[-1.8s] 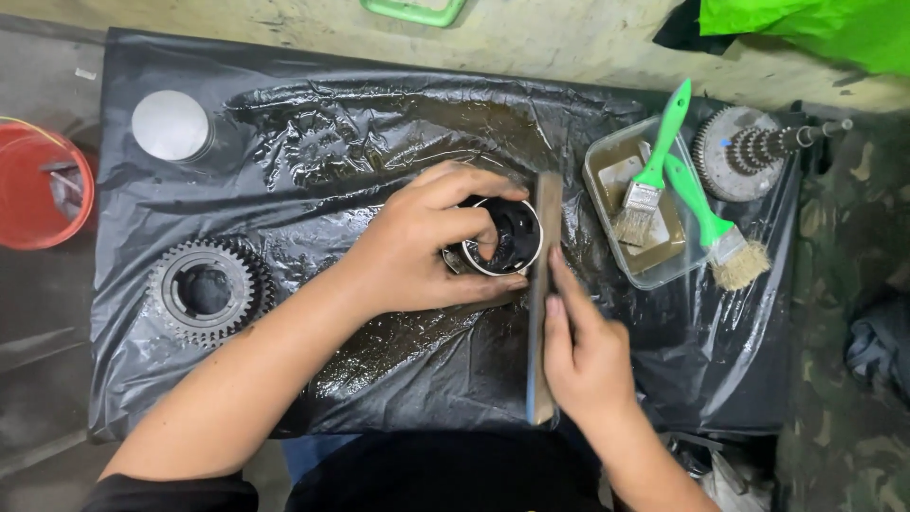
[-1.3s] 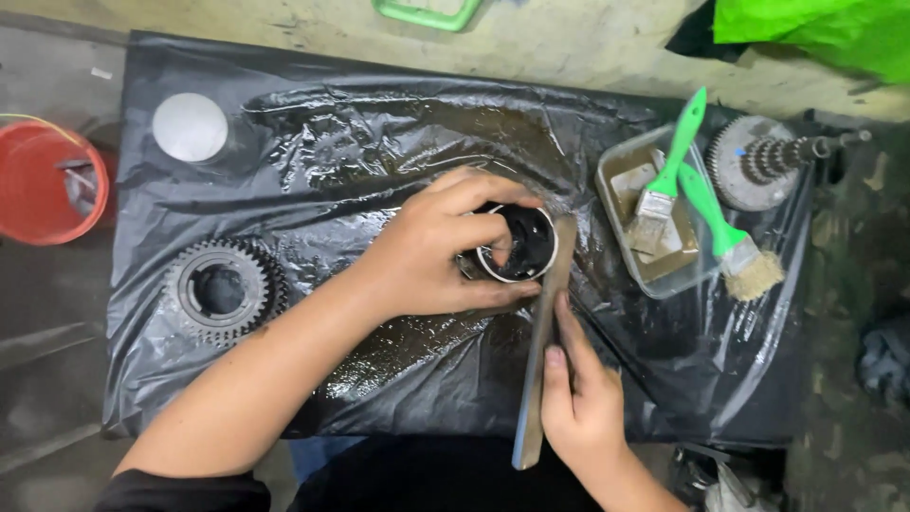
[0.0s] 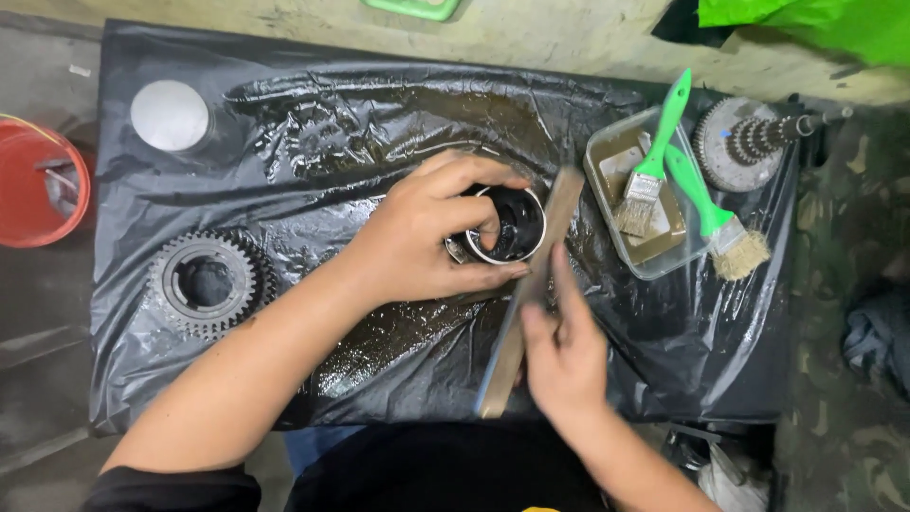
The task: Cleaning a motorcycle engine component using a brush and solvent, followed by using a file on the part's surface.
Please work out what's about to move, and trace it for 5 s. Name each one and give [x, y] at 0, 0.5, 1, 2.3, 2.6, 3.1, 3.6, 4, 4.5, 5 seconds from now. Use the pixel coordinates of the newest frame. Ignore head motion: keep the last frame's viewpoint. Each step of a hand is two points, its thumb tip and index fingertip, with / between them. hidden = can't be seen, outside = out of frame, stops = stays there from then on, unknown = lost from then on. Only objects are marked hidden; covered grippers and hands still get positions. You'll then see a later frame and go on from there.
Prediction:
long flat brown file: [530, 292] [580, 262] [557, 192] [554, 174] [565, 191] [575, 262] [551, 306] [557, 255] [560, 250] [564, 312]
right hand: [529, 310]/[560, 256] [599, 286]/[586, 237] [570, 220]/[555, 172] [564, 196]/[544, 164] [573, 209]/[559, 171] [579, 293]/[579, 238] [529, 343]/[563, 289] [541, 269]/[567, 239] [547, 271]/[561, 226] [565, 337]/[575, 289]

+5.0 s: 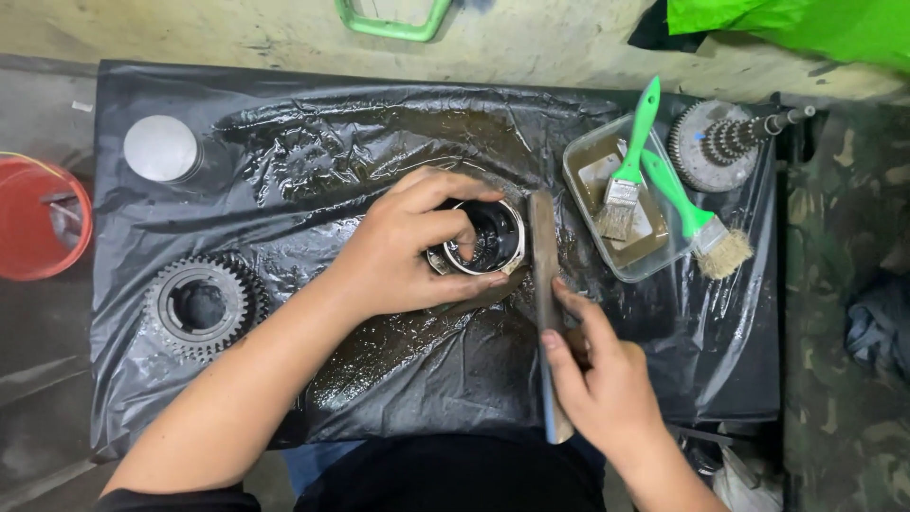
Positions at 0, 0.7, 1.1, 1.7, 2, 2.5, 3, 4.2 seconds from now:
long flat brown file: [549, 316] [575, 291] [588, 306] [582, 309] [583, 305] [554, 298] [507, 334] [512, 341]
metal engine cylinder block: [481, 239] [481, 238] [490, 242] [491, 254] [484, 255] [488, 260] [477, 262] [468, 264]
left hand: [501, 281]/[461, 257] [508, 282]/[507, 219] [519, 289]/[517, 216] [532, 265]/[508, 230] [530, 247]/[502, 209] [540, 213]/[504, 180] [507, 189]/[536, 161] [502, 187]/[530, 164]
right hand: [551, 341]/[559, 293] [584, 294]/[590, 245] [599, 313]/[590, 262] [593, 313]/[585, 259] [591, 310]/[585, 259] [560, 303]/[559, 251] [510, 353]/[535, 298] [516, 362]/[534, 306]

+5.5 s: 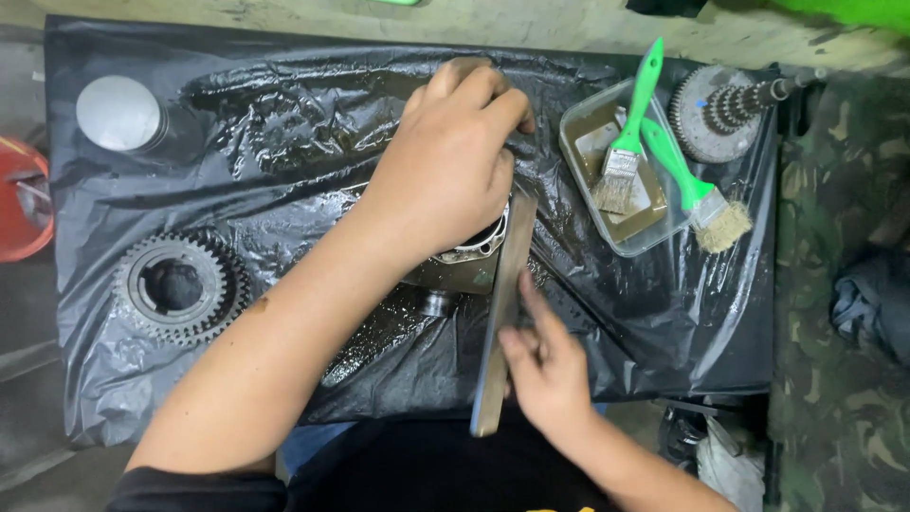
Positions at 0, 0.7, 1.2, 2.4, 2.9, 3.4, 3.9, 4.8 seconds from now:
long flat brown file: [505, 314] [514, 254] [509, 301] [531, 225] [503, 313] [524, 294] [530, 228] [559, 224]
left hand: [491, 151]/[519, 127] [491, 149]/[520, 125] [489, 152]/[520, 129] [494, 152]/[519, 129] [493, 150]/[516, 125] [493, 151]/[509, 121] [498, 151]/[512, 129] [482, 139]/[526, 85]
right hand: [507, 336]/[529, 279] [515, 275]/[538, 220] [507, 328]/[532, 270] [539, 223]/[547, 174] [507, 332]/[530, 275] [533, 310]/[552, 250] [538, 228]/[544, 181] [573, 226]/[568, 177]

